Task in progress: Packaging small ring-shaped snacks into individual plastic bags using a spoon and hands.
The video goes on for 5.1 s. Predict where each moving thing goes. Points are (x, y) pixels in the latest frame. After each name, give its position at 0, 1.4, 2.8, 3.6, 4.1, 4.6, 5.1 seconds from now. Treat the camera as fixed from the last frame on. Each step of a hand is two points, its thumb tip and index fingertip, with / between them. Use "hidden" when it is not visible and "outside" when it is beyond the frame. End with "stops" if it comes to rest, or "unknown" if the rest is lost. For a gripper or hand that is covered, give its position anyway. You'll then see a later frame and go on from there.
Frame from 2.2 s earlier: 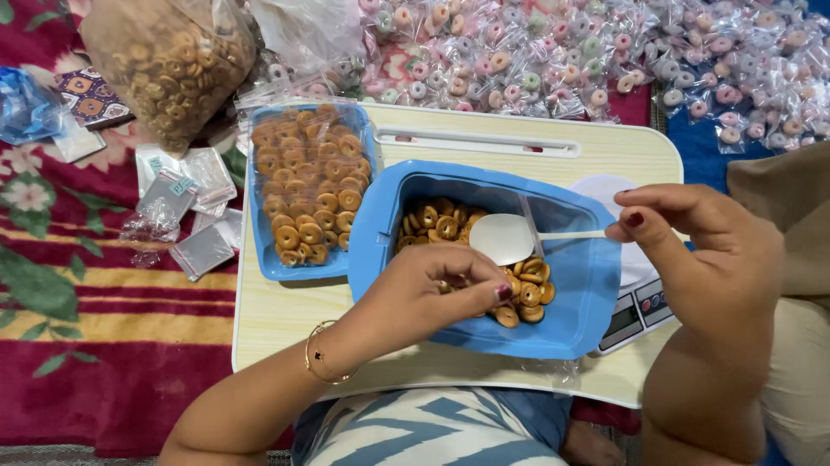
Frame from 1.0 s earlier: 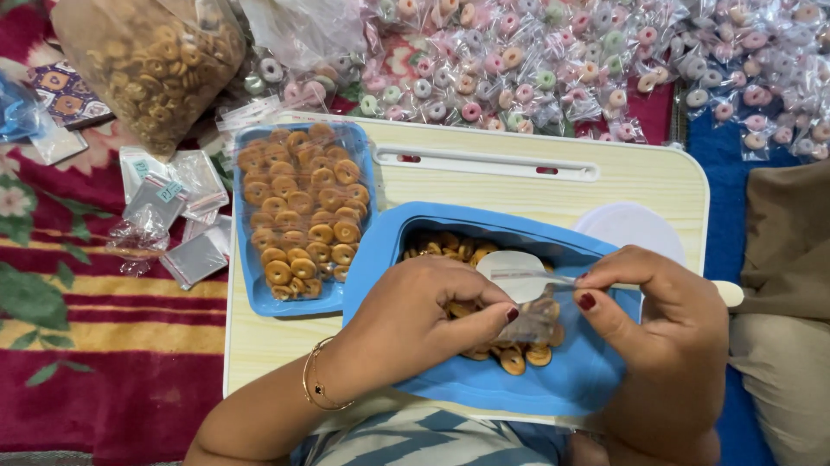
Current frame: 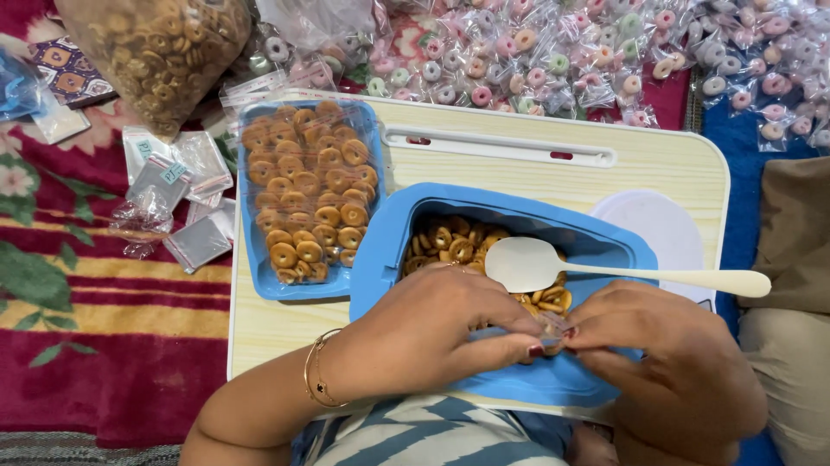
white plastic spoon: (584, 269) (531, 295) (600, 246) (596, 267) (584, 248) (580, 244) (578, 251)
small clear self-seal bag: (547, 331) (500, 217) (496, 201) (497, 205) (505, 211) (504, 212) (501, 206)
left hand: (538, 348)/(549, 342) (462, 236)/(480, 230) (462, 219)/(478, 219) (468, 225)/(483, 224) (471, 231)/(488, 232) (468, 229)/(486, 230) (469, 226)/(483, 224)
right hand: (578, 359)/(563, 339) (627, 305)/(655, 280) (697, 238)/(669, 252) (681, 245)/(660, 281) (641, 214)/(644, 232) (643, 237)/(637, 238) (650, 200)/(650, 228)

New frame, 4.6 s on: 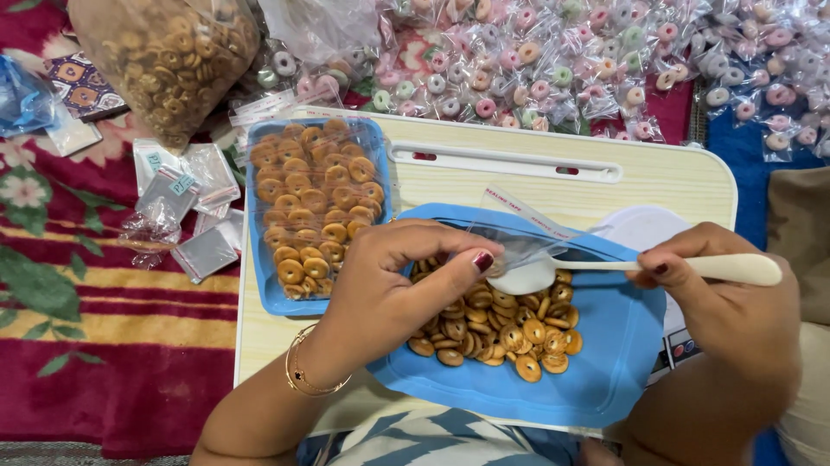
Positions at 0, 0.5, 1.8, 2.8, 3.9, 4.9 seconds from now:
white plastic spoon: (590, 265) (588, 270) (671, 248) (648, 254) (671, 266) (639, 277)
small clear self-seal bag: (516, 238) (513, 232) (527, 278) (521, 303) (516, 281) (504, 293)
golden ring snack: hidden (487, 300) (572, 232) (542, 266) (523, 276) (494, 298)
left hand: (480, 256)/(497, 255) (482, 252)/(494, 248) (503, 291)/(515, 290) (505, 277)/(525, 274) (499, 266)/(529, 240) (500, 274)/(531, 253)
right hand: (653, 258)/(646, 258) (659, 221)/(660, 248) (808, 282)/(799, 297) outside/(799, 275) outside/(807, 324) outside/(818, 301)

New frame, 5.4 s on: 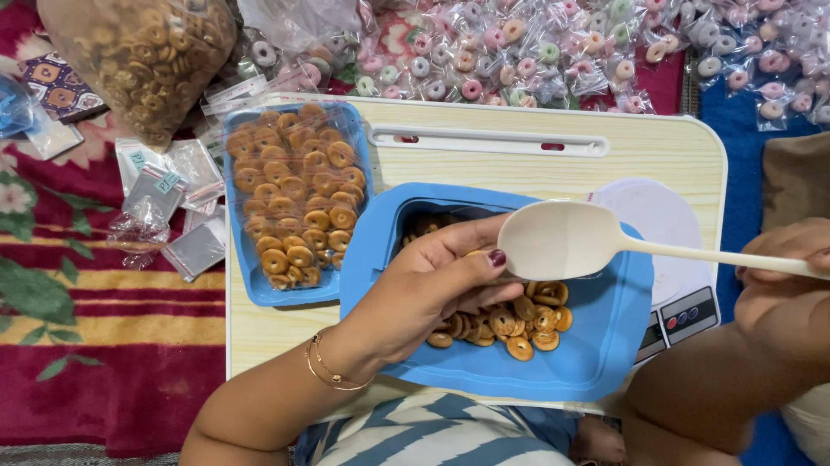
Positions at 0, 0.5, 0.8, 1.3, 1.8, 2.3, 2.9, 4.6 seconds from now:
white plastic spoon: (629, 245) (657, 257) (630, 282) (591, 276) (594, 272) (615, 257) (571, 243) (661, 240)
small clear self-seal bag: (490, 259) (499, 193) (500, 198) (506, 199) (506, 194) (494, 202) (492, 202) (523, 261)
left hand: (501, 259)/(530, 222) (471, 216)/(490, 174) (472, 224)/(492, 180) (475, 220)/(494, 182) (477, 219)/(496, 181) (463, 224)/(485, 183) (458, 222)/(483, 183) (501, 266)/(520, 235)
right hand: outside/(802, 261) (827, 280)/(800, 271) (715, 223)/(688, 259) (649, 238)/(636, 266) (646, 237)/(635, 268) (752, 286)/(712, 265) (665, 185)/(648, 209) outside/(808, 284)

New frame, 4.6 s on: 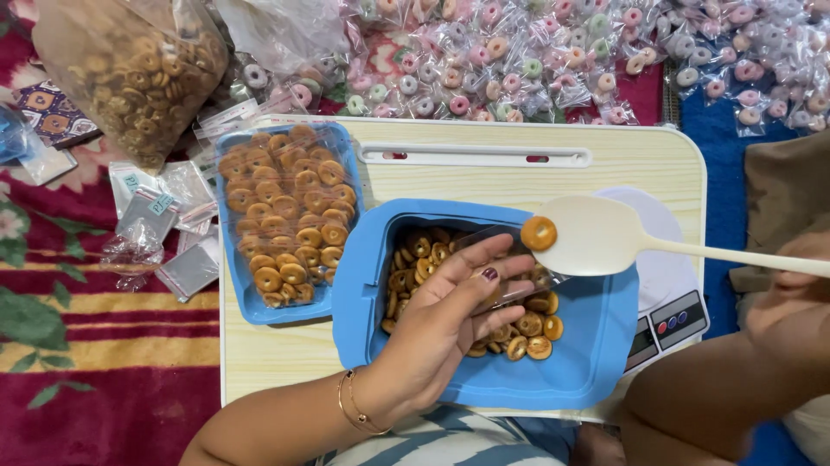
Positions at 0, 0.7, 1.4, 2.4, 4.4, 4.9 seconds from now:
white plastic spoon: (648, 243) (650, 259) (639, 258) (634, 260) (596, 296) (608, 293)
small clear self-seal bag: (512, 268) (507, 274) (501, 274) (491, 278) (456, 224) (456, 224)
golden ring snack: hidden hidden hidden (485, 298) (429, 254) (427, 254)
golden ring snack: (538, 233) (507, 267) (498, 267) (483, 263) (402, 221) (400, 222)
left hand: (491, 273)/(509, 243) (494, 276)/(509, 245) (496, 277)/(508, 245) (485, 273)/(510, 249) (416, 219)/(446, 197) (415, 221)/(445, 198)
right hand: outside/(790, 281) outside/(793, 285) outside/(768, 275) outside/(765, 275) (736, 331)/(717, 312) (667, 247)/(671, 266)

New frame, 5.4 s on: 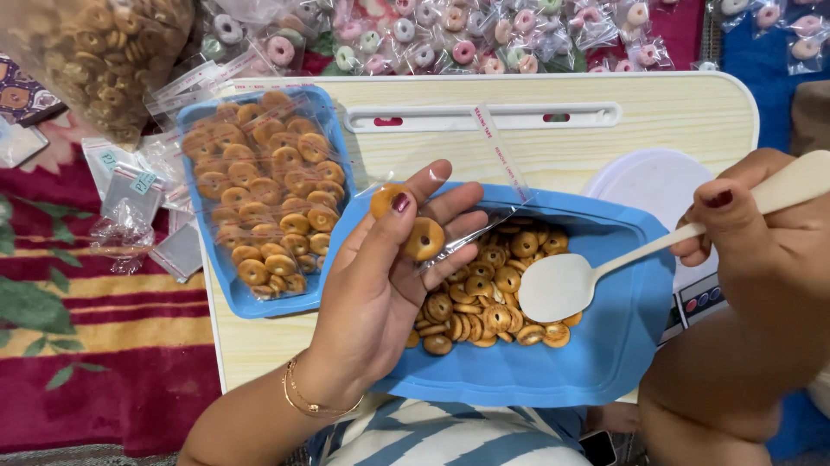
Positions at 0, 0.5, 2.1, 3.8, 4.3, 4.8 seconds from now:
white plastic spoon: (622, 260) (597, 228) (671, 214) (589, 274) (599, 256) (584, 241)
small clear self-seal bag: (456, 201) (456, 199) (495, 239) (473, 207) (470, 207) (462, 211)
golden ring snack: (423, 239) (423, 238) (463, 271) (437, 247) (433, 247) (429, 251)
golden ring snack: (390, 203) (391, 202) (445, 235) (404, 218) (402, 215) (397, 221)
golden ring snack: hidden hidden (501, 248) (472, 219) (468, 220) (462, 224)
left hand: (404, 201)/(443, 167) (406, 202)/(444, 168) (458, 247)/(495, 209) (421, 220)/(463, 183) (418, 217)/(458, 182) (413, 224)/(453, 186)
right hand: (719, 169)/(708, 195) (698, 160)/(687, 181) outside/(827, 261) (705, 402)/(663, 339) (721, 385)/(737, 328) (735, 317)/(684, 273)

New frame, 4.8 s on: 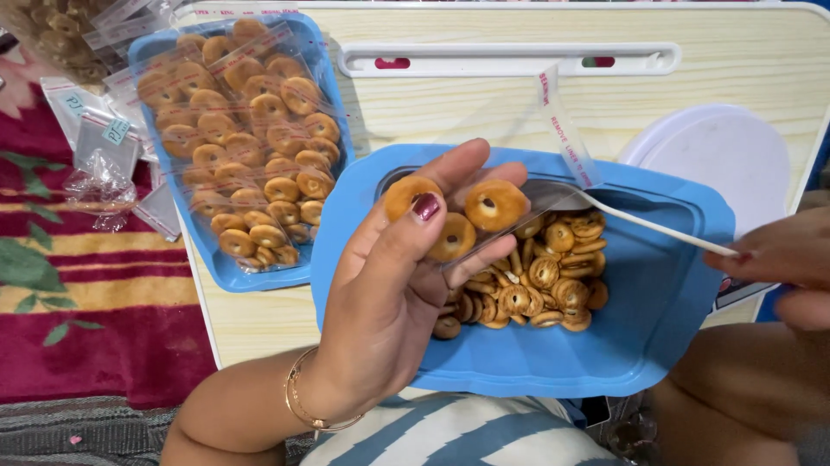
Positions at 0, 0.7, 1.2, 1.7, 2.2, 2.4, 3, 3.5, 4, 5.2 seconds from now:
white plastic spoon: (616, 214) (605, 200) (624, 190) (776, 201) (761, 171) (747, 179) (767, 193) (782, 198) (755, 202) (758, 213)
small clear self-seal bag: (495, 189) (492, 182) (489, 183) (532, 204) (547, 217) (547, 217) (546, 221) (548, 222) (545, 220) (530, 220)
golden ring snack: (451, 238) (451, 235) (449, 228) (488, 242) (502, 249) (501, 250) (502, 255) (505, 254) (504, 254) hidden
golden ring snack: (412, 199) (412, 195) (410, 188) (464, 192) (485, 198) (484, 199) (484, 207) (489, 205) (489, 204) (471, 211)
golden ring snack: (494, 206) (496, 201) (492, 194) (535, 215) (552, 225) (552, 226) (549, 233) (555, 236) (552, 236) (549, 238)
golden ring snack: hidden hidden hidden (605, 212) (597, 128) (567, 161) (586, 186) (562, 182) (542, 185) (525, 193)
left hand: (435, 207)/(482, 154) (435, 200)/(482, 149) (432, 195)/(475, 140) (485, 200)/(528, 160) (507, 212)/(553, 171) (502, 216)/(548, 167) (509, 223)/(546, 172) (514, 227)/(552, 173) (518, 230)/(543, 179) (536, 248)/(544, 171)
right hand: (790, 309)/(731, 254) (762, 171)/(716, 183) (778, 113)/(728, 139) outside outside outside outside outside outside outside

